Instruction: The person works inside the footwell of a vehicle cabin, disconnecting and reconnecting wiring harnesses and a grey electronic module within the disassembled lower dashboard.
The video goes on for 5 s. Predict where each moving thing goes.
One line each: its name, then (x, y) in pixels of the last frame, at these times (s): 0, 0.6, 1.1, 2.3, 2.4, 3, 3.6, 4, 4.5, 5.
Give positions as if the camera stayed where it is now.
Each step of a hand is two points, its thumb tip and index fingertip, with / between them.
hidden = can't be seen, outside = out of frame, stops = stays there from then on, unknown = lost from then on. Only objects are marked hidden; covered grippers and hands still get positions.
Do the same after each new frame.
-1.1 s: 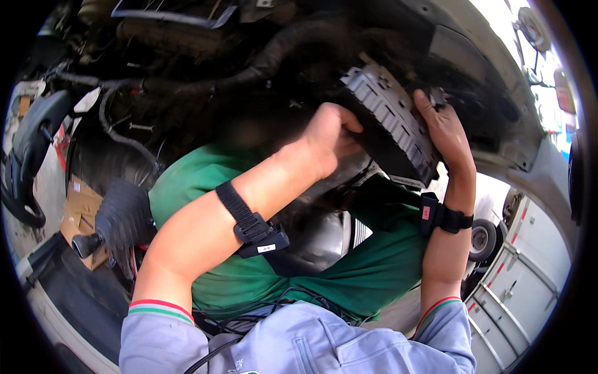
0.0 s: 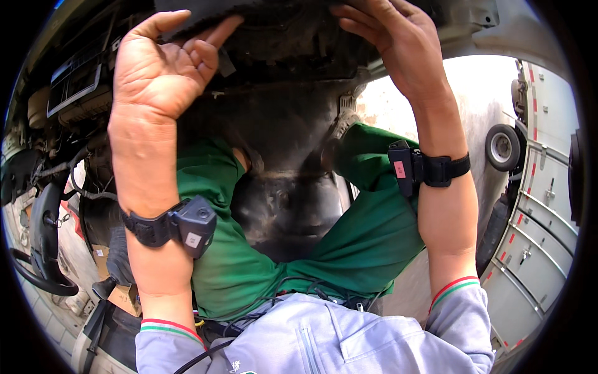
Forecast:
left hand: (177, 15)/(208, 3) (164, 15)/(197, 4) (167, 16)/(203, 4) (163, 19)/(194, 20) (164, 21)/(192, 21) (154, 22)/(196, 22) (133, 25)/(172, 14) (130, 22)/(155, 9) (117, 36)/(130, 23) (110, 42)/(124, 32)

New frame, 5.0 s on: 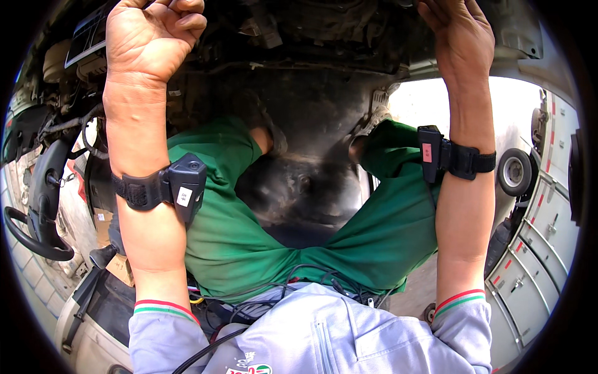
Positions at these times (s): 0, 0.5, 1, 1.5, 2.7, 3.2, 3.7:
grey ribbed electronic module: hidden hidden outside (346, 31) (326, 49) (322, 57) (322, 57)
left hand: outside outside (112, 34)/(123, 23) (134, 118)/(145, 106) (147, 102)/(157, 94) (160, 89)/(169, 83) (135, 197)/(139, 173)
right hand: outside outside (446, 12)/(436, 12) (419, 49)/(408, 34) (380, 68)/(368, 64) (446, 90)/(433, 79) (375, 268)/(418, 236)

